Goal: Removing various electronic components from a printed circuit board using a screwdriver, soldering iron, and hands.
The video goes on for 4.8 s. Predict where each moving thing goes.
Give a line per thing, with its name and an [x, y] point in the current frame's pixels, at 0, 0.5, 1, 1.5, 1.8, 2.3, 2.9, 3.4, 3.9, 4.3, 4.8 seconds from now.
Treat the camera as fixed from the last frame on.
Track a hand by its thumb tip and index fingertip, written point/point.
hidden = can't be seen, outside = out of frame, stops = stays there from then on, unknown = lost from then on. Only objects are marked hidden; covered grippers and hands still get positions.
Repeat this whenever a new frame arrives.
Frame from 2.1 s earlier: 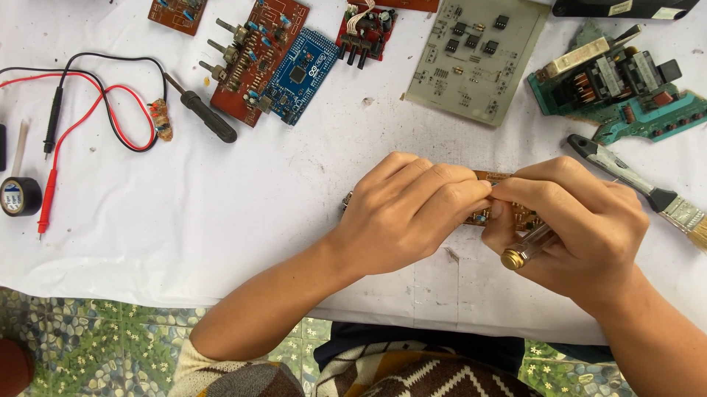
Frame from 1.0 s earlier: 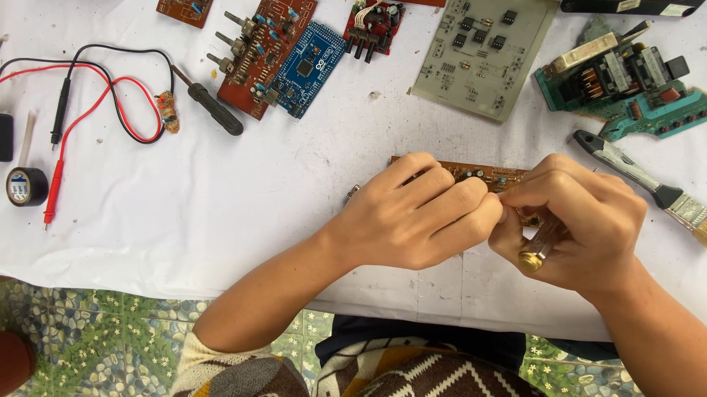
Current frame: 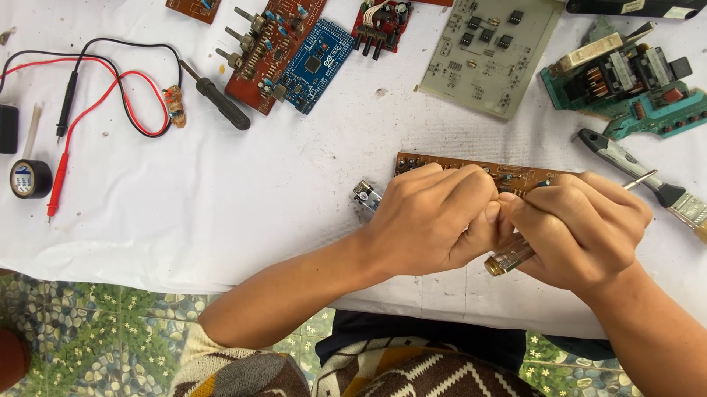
clear-handled tester screwdriver: [566, 223] [570, 225] [568, 228] [569, 229] [571, 230] [602, 254] [587, 274] [573, 290] [582, 293] [608, 282] [604, 283]
left hand: [489, 201]/[480, 204] [512, 211]/[505, 184] [495, 199]/[503, 197] [491, 200]/[475, 213] [503, 205]/[475, 216] [489, 247]/[444, 252] [464, 129]/[392, 34] [516, 324]/[525, 333] [513, 322]/[528, 335] [511, 321]/[525, 331] [500, 309]/[512, 331]
right hand: [502, 187]/[515, 208] [506, 194]/[531, 200] [516, 202]/[527, 204] [519, 210]/[524, 212] [517, 201]/[523, 211] [536, 256]/[559, 278] [700, 147]/[678, 165] [517, 334]/[520, 322] [514, 330]/[522, 325] [551, 342]/[549, 310] [552, 343]/[546, 315]

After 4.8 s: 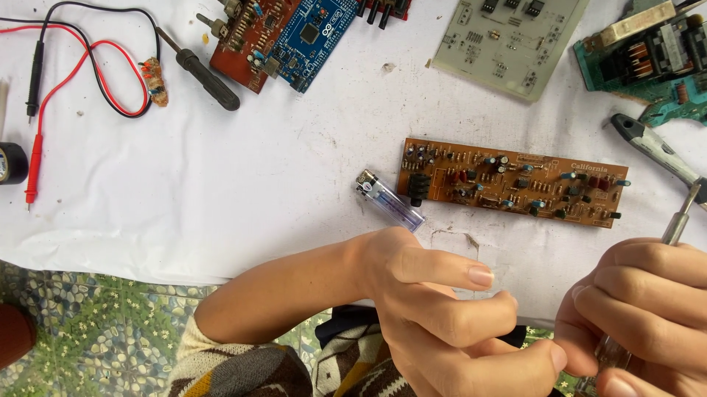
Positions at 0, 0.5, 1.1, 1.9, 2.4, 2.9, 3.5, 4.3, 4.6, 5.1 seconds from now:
clear-handled tester screwdriver: [644, 292] [648, 296] [651, 297] [648, 300] [647, 303] [646, 303] [649, 305] [644, 308] [642, 321] [638, 334]
left hand: [538, 341]/[547, 363] [537, 335]/[541, 357] [581, 333]/[556, 347] [545, 332]/[542, 360] [565, 333]/[520, 362] [512, 321]/[522, 342] [503, 342]/[530, 347] [548, 330]/[502, 339] [558, 334]/[523, 341] [579, 355]/[545, 355]
right hand: [577, 354]/[571, 322] [573, 348]/[577, 318] [562, 317]/[606, 390] [557, 319]/[605, 368] [556, 318]/[608, 373] [557, 340]/[600, 330] [555, 315]/[601, 316] [569, 353]/[635, 376] [546, 362]/[574, 348] [547, 386]/[573, 359]

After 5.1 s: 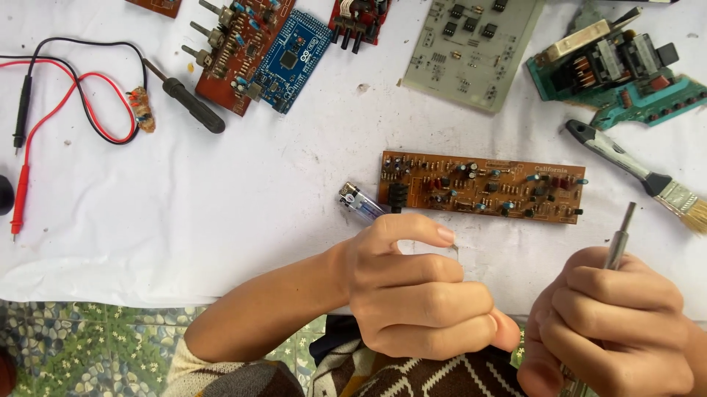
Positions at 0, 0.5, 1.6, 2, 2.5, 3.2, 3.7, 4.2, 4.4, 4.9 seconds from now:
clear-handled tester screwdriver: [597, 309] [593, 301] [631, 257] [620, 222] [656, 228] [652, 216] [650, 209] [580, 181] [579, 179] [578, 195]
left hand: [538, 326]/[510, 330] [513, 335]/[490, 333] [493, 264]/[467, 252] [431, 144]/[462, 153] [448, 161]/[465, 154] [433, 163]/[457, 162] [412, 162]/[444, 136] [411, 139]/[429, 117] [394, 144]/[417, 109] [393, 143]/[414, 107]
right hand: [522, 365]/[545, 339] [516, 342]/[532, 326] [571, 290]/[604, 284] [553, 156]/[578, 169] [627, 159]/[604, 158] outside/[675, 189] [691, 186]/[658, 183] [620, 169]/[602, 165] [617, 171]/[597, 165] [621, 201]/[596, 190]

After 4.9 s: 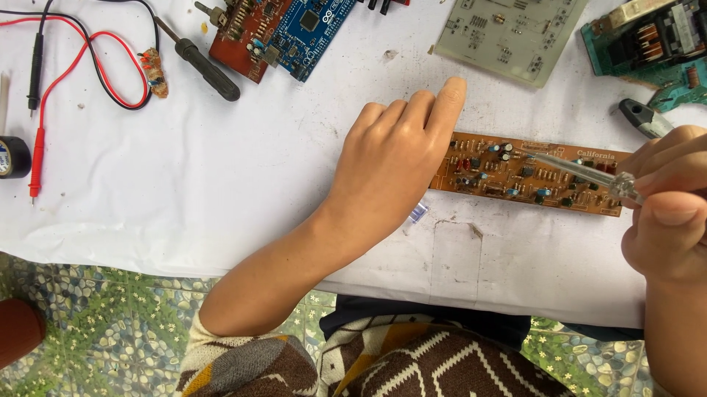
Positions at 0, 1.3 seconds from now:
clear-handled tester screwdriver: [624, 185] [638, 234]
left hand: [420, 118]/[447, 79] [475, 253]/[503, 108]
right hand: [677, 194]/[646, 180] [687, 252]/[655, 244]

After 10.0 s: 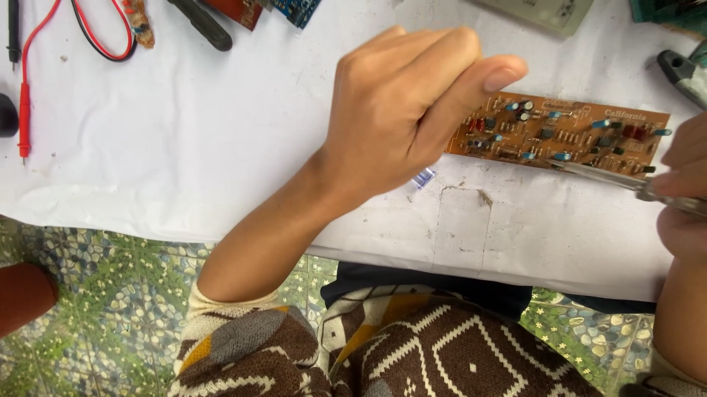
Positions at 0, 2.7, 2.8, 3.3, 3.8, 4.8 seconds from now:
clear-handled tester screwdriver: [646, 190] outside outside [678, 281] outside hidden
long brown circuit board marked California: [542, 132] [526, 134] [523, 134] [523, 146] [525, 141] [526, 138]
left hand: [508, 72]/[462, 109] [469, 161]/[541, 64] [467, 163]/[535, 66] [483, 181]/[533, 95] [488, 175]/[518, 104] [489, 176]/[520, 107]
right hand: [694, 217]/[656, 186] outside outside outside [600, 175]/[706, 176] outside

